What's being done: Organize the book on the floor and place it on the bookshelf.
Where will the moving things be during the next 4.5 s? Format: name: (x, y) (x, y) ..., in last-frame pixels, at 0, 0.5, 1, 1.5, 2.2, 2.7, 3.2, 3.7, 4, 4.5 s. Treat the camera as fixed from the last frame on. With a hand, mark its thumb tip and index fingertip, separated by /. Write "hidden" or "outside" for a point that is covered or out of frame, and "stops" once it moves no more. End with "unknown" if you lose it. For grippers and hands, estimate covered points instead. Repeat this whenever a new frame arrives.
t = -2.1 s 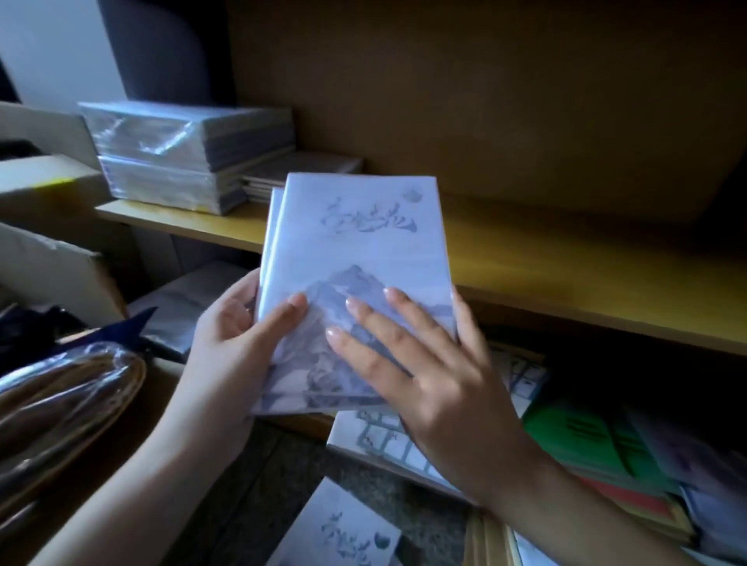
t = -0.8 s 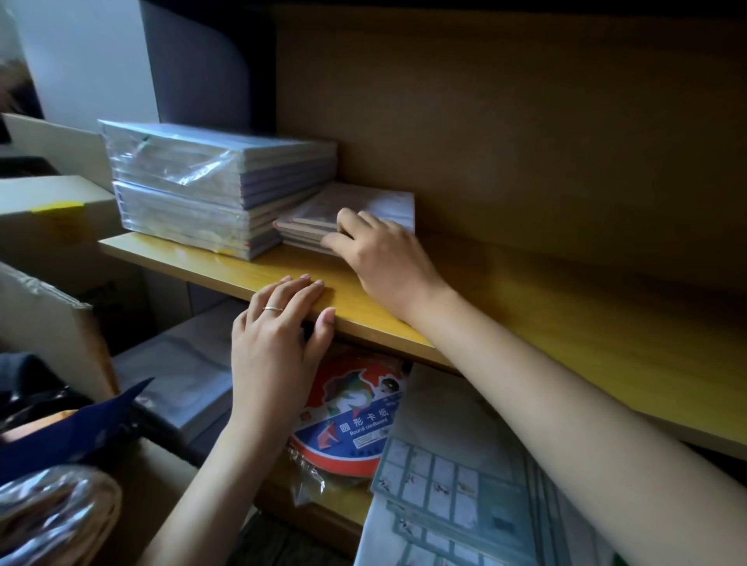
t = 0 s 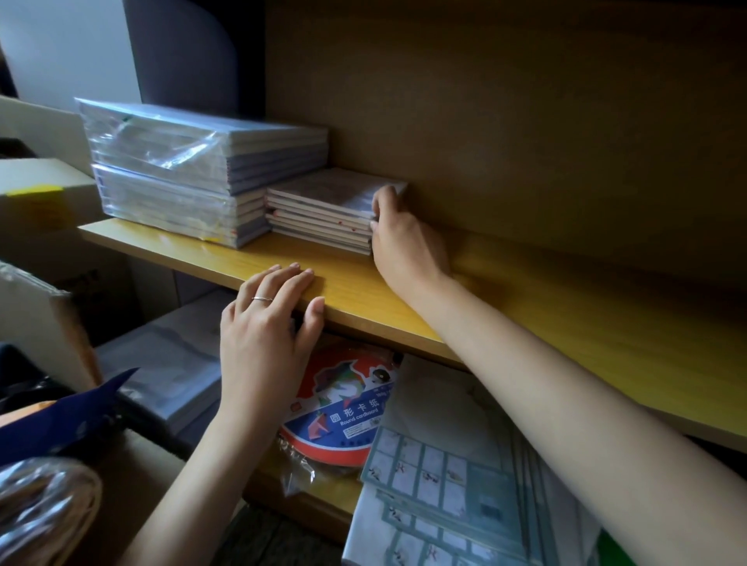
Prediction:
book with gray mountain cover: hidden hidden outside outside outside outside outside outside outside (395, 397)
left hand: (317, 293)/(308, 272) (331, 438)/(346, 405) outside outside outside outside outside outside outside (422, 565)/outside
right hand: (378, 211)/(378, 187) (408, 555)/(406, 539) outside outside outside outside outside outside outside outside/(588, 505)

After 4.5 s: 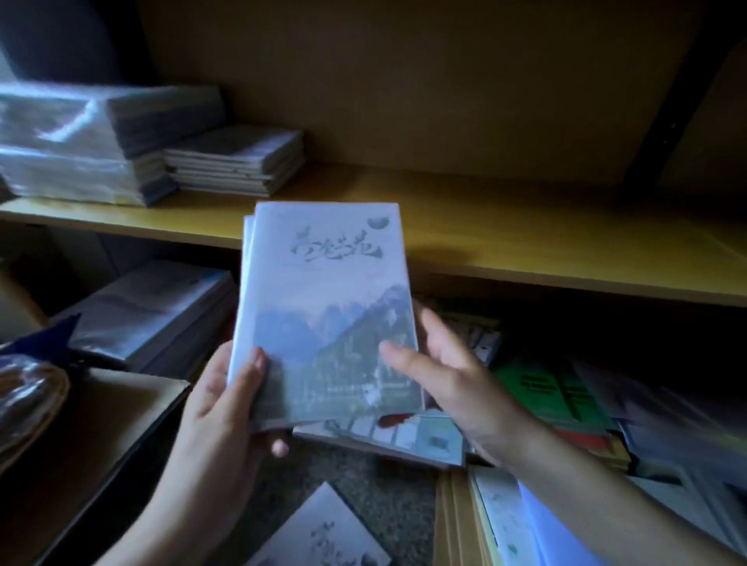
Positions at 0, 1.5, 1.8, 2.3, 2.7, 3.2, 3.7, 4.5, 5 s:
book with green mountain cover: (329, 313) (209, 134) (212, 134) (221, 135) stops
book with gray mountain cover: (246, 268) (208, 148) (214, 149) (214, 149) hidden hidden hidden hidden hidden
book with blue-green mountain cover: (321, 537) (321, 537) (321, 537) (321, 537) outside outside (341, 501) (347, 217) (270, 90)
left hand: (269, 354)/(286, 353) (231, 234)/(234, 224) (231, 234)/(233, 223) (259, 360)/(267, 333) outside/(254, 550) outside/(264, 556) (292, 505)/(303, 493) (245, 269)/(280, 263) (251, 251)/(256, 231)
right hand: (377, 347)/(372, 309) (232, 131)/(263, 120) (237, 140)/(248, 126) (276, 370)/(284, 380) (388, 558)/outside outside outside/(414, 475) (407, 296)/(400, 265) (317, 132)/(304, 118)

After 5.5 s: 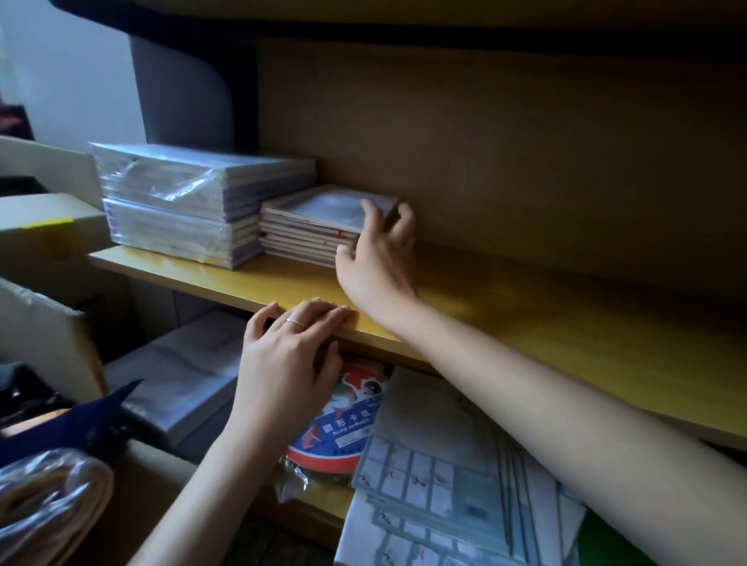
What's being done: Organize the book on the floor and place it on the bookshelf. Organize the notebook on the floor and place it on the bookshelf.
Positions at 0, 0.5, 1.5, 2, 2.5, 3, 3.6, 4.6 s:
book with blue-green mountain cover: (331, 208) (327, 203) (345, 199) (319, 193) (326, 190) (349, 224) hidden hidden
left hand: (332, 346)/(344, 314) (319, 348)/(337, 314) (323, 348)/(350, 309) (323, 348)/(350, 308) (323, 346)/(346, 308) (407, 488)/(428, 448) outside outside
right hand: (346, 244)/(363, 198) (301, 256)/(325, 205) (345, 268)/(334, 277) (339, 242)/(324, 223) (337, 258)/(321, 198) (524, 555)/(511, 551) outside outside

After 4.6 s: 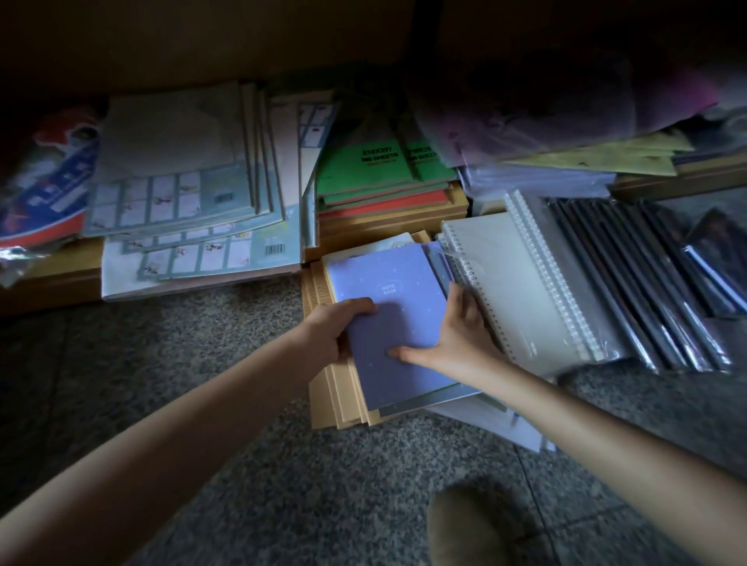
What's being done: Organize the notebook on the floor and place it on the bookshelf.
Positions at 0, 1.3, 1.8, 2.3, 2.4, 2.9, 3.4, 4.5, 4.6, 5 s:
bunch of notebooks with purple top cover: (394, 327) (269, 391) (172, 426) (205, 363) stops
yellow notebook with Chinese lettering: (343, 324) (343, 324) (283, 351) (271, 350) (274, 352) (167, 415) (138, 400) stops
bunch of brown Naruto notebooks: (333, 391) (333, 391) (333, 391) (333, 391) (333, 391) (333, 391) (332, 361) (340, 361) (341, 364) (303, 372)
left hand: (381, 307)/(370, 312) (254, 373)/(251, 353) (184, 406)/(133, 376) (292, 423)/(266, 357) (283, 422)/(267, 359) (181, 407)/(181, 363) (267, 406)/(274, 371) (308, 373)/(294, 335) (304, 372)/(292, 336) (258, 411)/(262, 362)
right hand: (386, 352)/(452, 279) (319, 387)/(328, 332) (333, 388)/(326, 343) (291, 359)/(312, 331) (305, 353)/(317, 321) (227, 411)/(243, 359) (366, 391)/(397, 309) (385, 377)/(396, 323) (383, 376)/(396, 329) (333, 402)/(347, 369)

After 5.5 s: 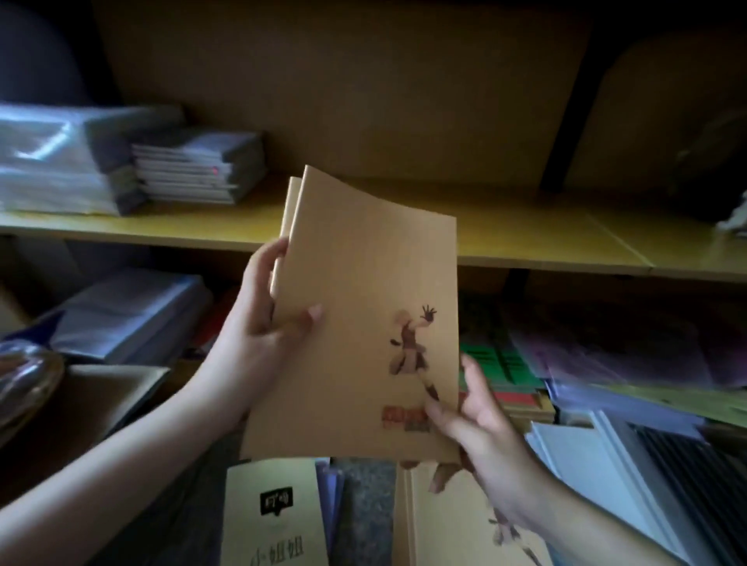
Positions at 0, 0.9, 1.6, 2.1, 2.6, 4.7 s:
bunch of brown Naruto notebooks: (362, 327) (359, 237) (310, 193) (302, 190) (301, 211) (301, 211)
brown Naruto notebook: (467, 519) (467, 519) (467, 519) (467, 519) (467, 519) outside
left hand: (333, 306)/(299, 232) (323, 284)/(318, 265) (271, 222)/(272, 217) (308, 224)/(295, 213) (395, 419)/(407, 361) outside/(333, 565)
right hand: (425, 403)/(434, 342) (398, 295)/(405, 246) (354, 229)/(352, 220) (355, 240)/(345, 228) (453, 407)/(434, 402) (503, 548)/(522, 525)

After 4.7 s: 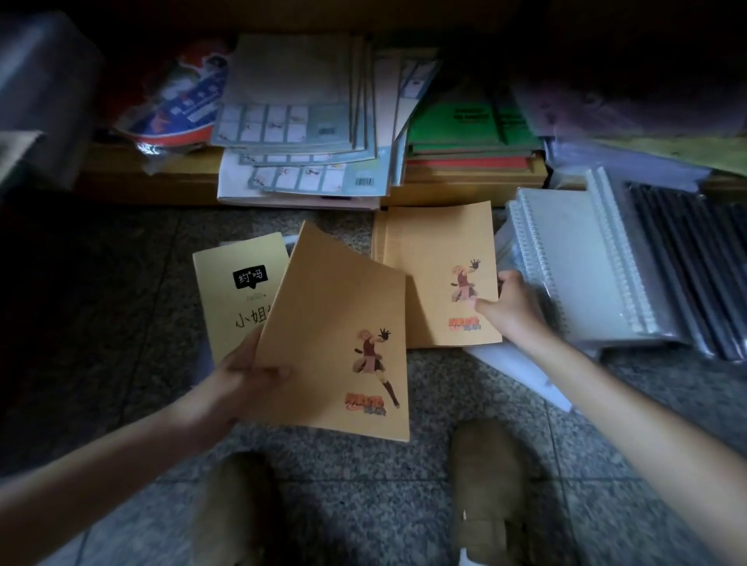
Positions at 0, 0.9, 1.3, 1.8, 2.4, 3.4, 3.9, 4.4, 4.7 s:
brown Naruto notebook: (335, 336) (335, 332) (292, 310) (323, 287) (202, 31) outside outside outside outside
brown Naruto notebook: (441, 274) (441, 305) (374, 334) (385, 331) (380, 176) outside outside outside outside
left hand: (295, 379)/(301, 318) (325, 331)/(334, 313) (343, 391)/(325, 320) (341, 371)/(340, 318) (302, 234)/(288, 200) outside outside outside outside
right hand: (470, 298)/(490, 280) (497, 337)/(494, 314) (431, 363)/(437, 340) (425, 350)/(419, 336) (462, 187)/(449, 173) outside outside outside outside

